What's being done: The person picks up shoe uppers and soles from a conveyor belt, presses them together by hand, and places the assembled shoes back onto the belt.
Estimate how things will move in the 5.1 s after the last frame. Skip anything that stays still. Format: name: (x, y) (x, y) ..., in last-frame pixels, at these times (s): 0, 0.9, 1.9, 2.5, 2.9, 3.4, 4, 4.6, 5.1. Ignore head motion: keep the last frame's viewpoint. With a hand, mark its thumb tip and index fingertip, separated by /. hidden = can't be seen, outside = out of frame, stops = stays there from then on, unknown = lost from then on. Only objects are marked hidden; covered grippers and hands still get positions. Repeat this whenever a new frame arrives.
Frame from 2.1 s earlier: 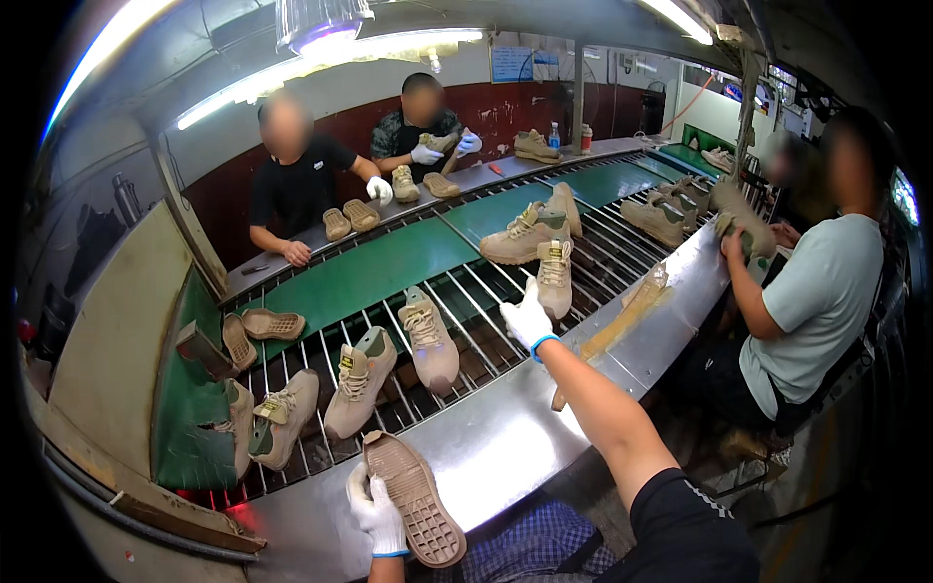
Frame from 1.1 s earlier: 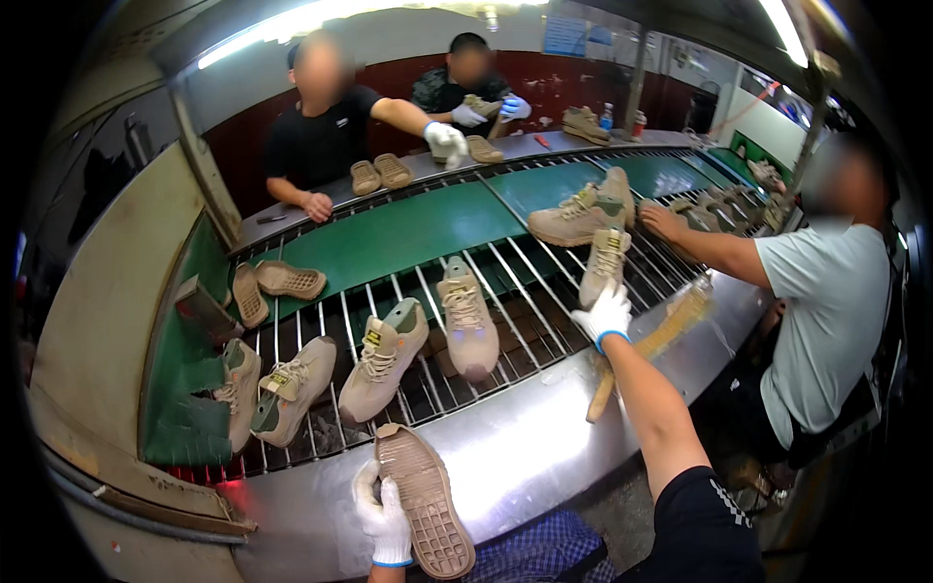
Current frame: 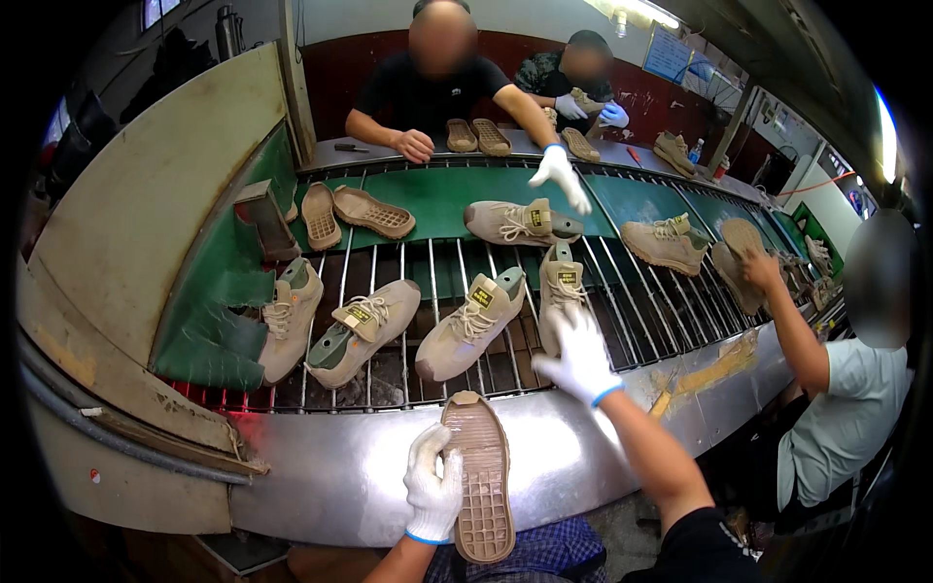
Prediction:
tan rubber sole: (478, 477) (469, 476) (467, 475) (475, 477) (460, 480) (454, 477) (471, 478) (467, 450) (436, 405)
beige laced shoe upper: (563, 296) (562, 252) (395, 99) (395, 99) (395, 99) (395, 99) (395, 99) hidden hidden
left hand: (453, 453)/(445, 434) (444, 447)/(436, 428) (442, 448)/(430, 428) (443, 445)/(431, 426) (425, 447)/(416, 427) (414, 445)/(403, 420) (399, 420)/(386, 389) (307, 247)/(298, 229) (270, 223)/(258, 210)
right hand: (541, 363)/(555, 309) (533, 254)/(523, 248) (455, 405)/(455, 383) (463, 394)/(461, 373) (456, 404)/(451, 385) (459, 398)/(450, 375) (453, 396)/(452, 376) (482, 413)/(473, 389) (464, 420)/(457, 395)

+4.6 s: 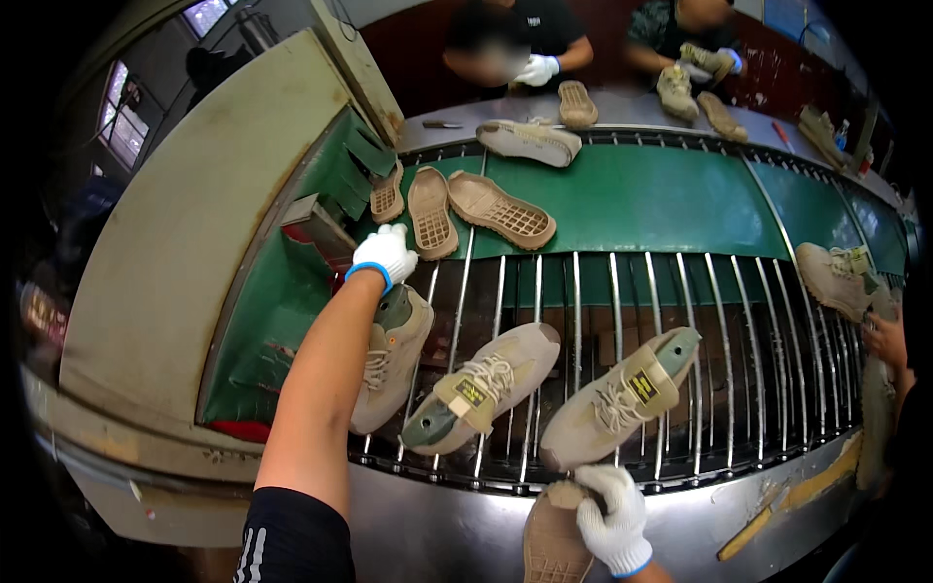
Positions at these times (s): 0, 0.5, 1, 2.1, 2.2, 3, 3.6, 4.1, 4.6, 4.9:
tan rubber sole: (558, 542) (541, 472) hidden (461, 453) (461, 456) (435, 530) (411, 550) (396, 553) (397, 551) (365, 577)
beige laced shoe upper: (620, 399) (620, 399) (620, 399) (620, 399) (620, 399) (620, 399) (620, 399) (619, 392) (610, 512) outside
left hand: (410, 254)/(399, 231) (372, 216)/(357, 202) (361, 230)/(342, 214) (376, 213)/(363, 216) (376, 209)/(362, 212) (325, 556)/(309, 549) (411, 545)/(402, 529) (409, 553)/(404, 544) (404, 546)/(394, 532) outside/(430, 581)
right hand: (589, 499)/(586, 476) (565, 510)/(564, 483) (485, 487)/(484, 461) (491, 483)/(495, 454) (492, 481)/(494, 454) (459, 537)/(466, 514) (563, 520)/(570, 488) (643, 383)/(641, 360) (634, 505)/(658, 480) outside

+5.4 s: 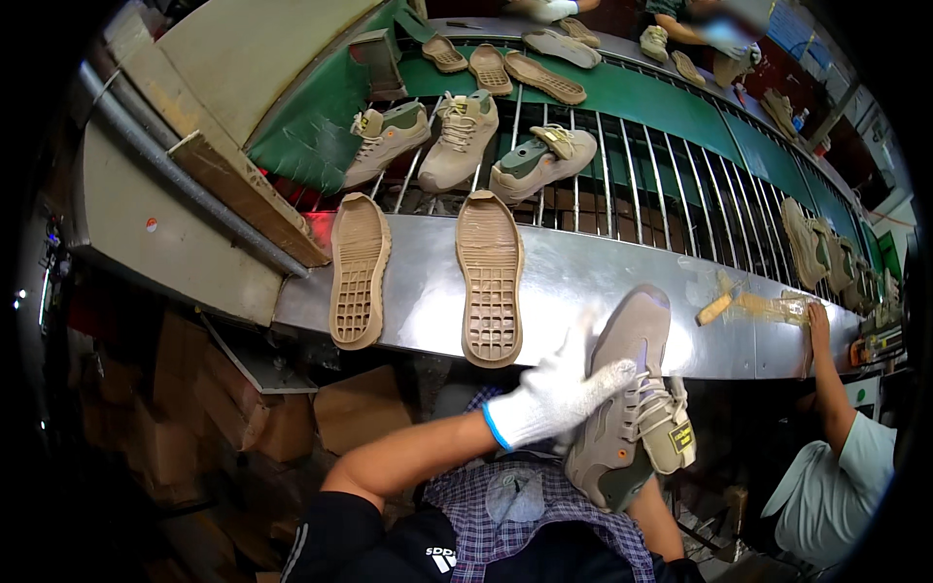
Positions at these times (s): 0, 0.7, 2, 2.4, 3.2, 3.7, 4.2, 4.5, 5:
tan rubber sole: (490, 277) (497, 292) (559, 371) (559, 375) (556, 376) (568, 392) (630, 365) (522, 387) (539, 385)
beige laced shoe upper: (630, 396) (605, 374) (549, 445) (547, 450) (535, 446) (583, 446) (605, 439) (545, 425) (552, 437)
left hand: (617, 356)/(592, 297) (506, 198)/(521, 180) (588, 354)/(593, 367) (591, 361)/(593, 369) (578, 365)/(589, 371) (634, 370)/(624, 375) (629, 421)/(658, 329) (576, 380)/(583, 305) (521, 418)/(544, 360)
right hand: (644, 399)/(600, 385) (648, 369)/(601, 355) (572, 450)/(549, 439) (573, 448)/(548, 438) (575, 458)/(541, 429) (577, 460)/(549, 443) (566, 456)/(547, 439) (585, 399)/(578, 376) (607, 332)/(571, 327)

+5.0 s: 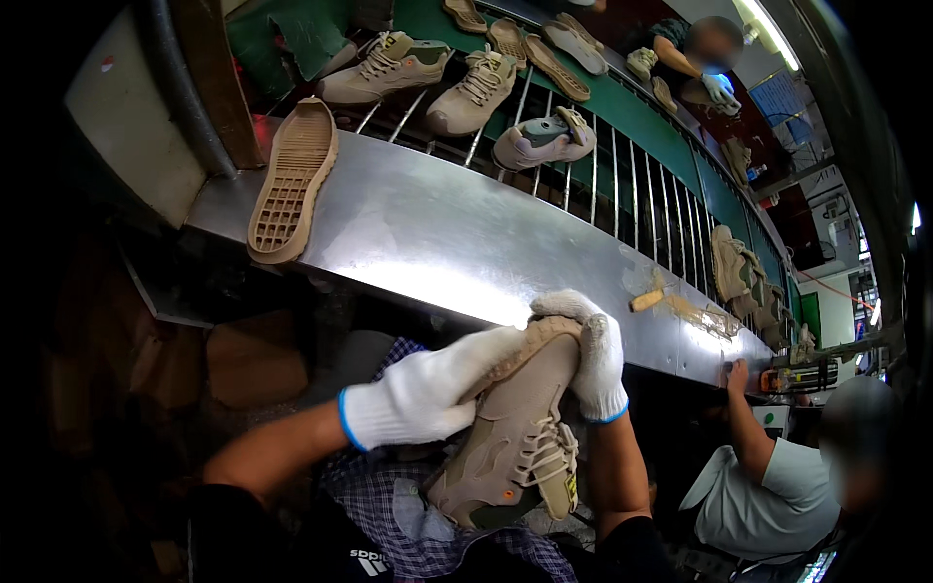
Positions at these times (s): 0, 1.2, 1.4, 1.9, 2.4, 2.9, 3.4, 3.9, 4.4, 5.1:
tan rubber sole: (503, 367) (522, 297) (492, 348) (490, 345) (503, 369) (499, 386) (486, 378) (486, 379) (493, 370) (520, 286)
beige laced shoe upper: (510, 430) (469, 385) (443, 381) (448, 377) (446, 374) (449, 379) (438, 389) (438, 391) (438, 379) (461, 356)
left hand: (468, 405)/(508, 337) (481, 371)/(528, 228) (451, 337)/(482, 267) (455, 340)/(475, 283) (461, 340)/(477, 283) (460, 331)/(482, 273) (506, 303)/(492, 301) (504, 295)/(488, 296) (482, 257)/(474, 255) (427, 240)/(445, 213)
right hand: (600, 313)/(540, 303) (532, 336)/(529, 301) (490, 397)/(521, 322) (503, 363)/(512, 327) (487, 303)/(496, 284) (501, 307)/(511, 295) (487, 377)/(501, 322) (476, 391)/(496, 326) (471, 360)/(521, 291) (476, 347)/(565, 229)

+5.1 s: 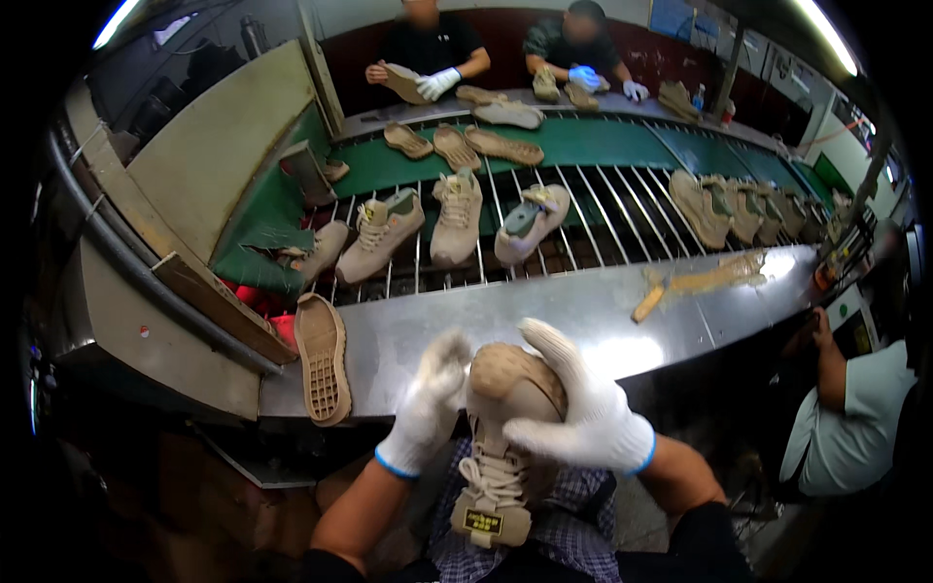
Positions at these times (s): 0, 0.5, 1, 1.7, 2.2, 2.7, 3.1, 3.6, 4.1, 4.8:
tan rubber sole: (525, 379) (537, 304) (549, 304) (531, 305) (552, 331) (568, 407) (553, 452) (556, 451) (654, 209) (639, 216)
beige laced shoe upper: (503, 445) (471, 345) (441, 328) (483, 328) (516, 348) (530, 433) (515, 460) (516, 453) (623, 212) (616, 216)
left hand: (457, 370)/(467, 337) (478, 392)/(451, 288) (436, 363)/(420, 291) (494, 377)/(444, 311) (533, 402)/(474, 337) (541, 476)/(544, 444) (519, 533)/(539, 523) (515, 530)/(539, 518) (424, 422)/(401, 390) (414, 378)/(404, 363)
right hand: (513, 433)/(538, 321) (561, 370)/(547, 251) (611, 277)/(578, 248) (533, 316)/(504, 260) (550, 337)/(503, 282) (625, 471)/(608, 367) (580, 482)/(571, 453) (552, 437)/(533, 427) (665, 193)/(658, 199) (436, 288)/(449, 259)

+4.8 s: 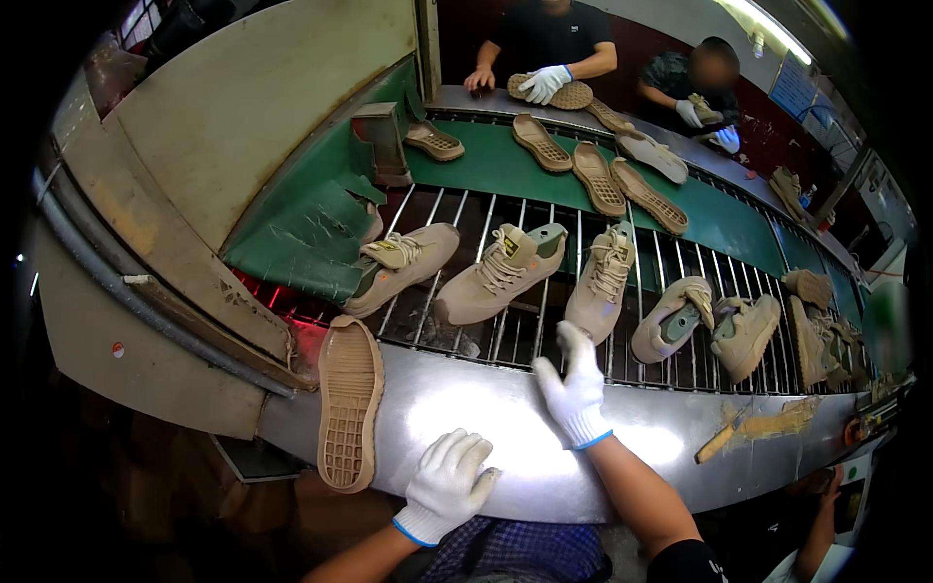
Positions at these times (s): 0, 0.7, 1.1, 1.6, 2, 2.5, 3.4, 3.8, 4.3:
tan rubber sole: (350, 404) (350, 404) (350, 404) (350, 404) (340, 387) (417, 493) (562, 520) (545, 536) (547, 536)
beige laced shoe upper: (500, 273) (500, 273) (514, 264) (592, 502) (568, 540) (572, 555) outside outside outside
left hand: (491, 469)/(484, 449) (504, 362)/(486, 307) (511, 320)/(474, 258) (519, 523)/(554, 431) (371, 329)/(340, 287) (439, 441)/(467, 404) (592, 510)/(589, 520) (582, 525)/(579, 529) (586, 534)/(581, 531)
right hand: (543, 362)/(568, 328) (592, 473)/(604, 453) (589, 476)/(593, 465) (632, 472)/(545, 510) (601, 541)/(561, 531) (611, 537)/(548, 533) outside/(532, 568) (565, 577)/(531, 561) (562, 577)/(529, 562)

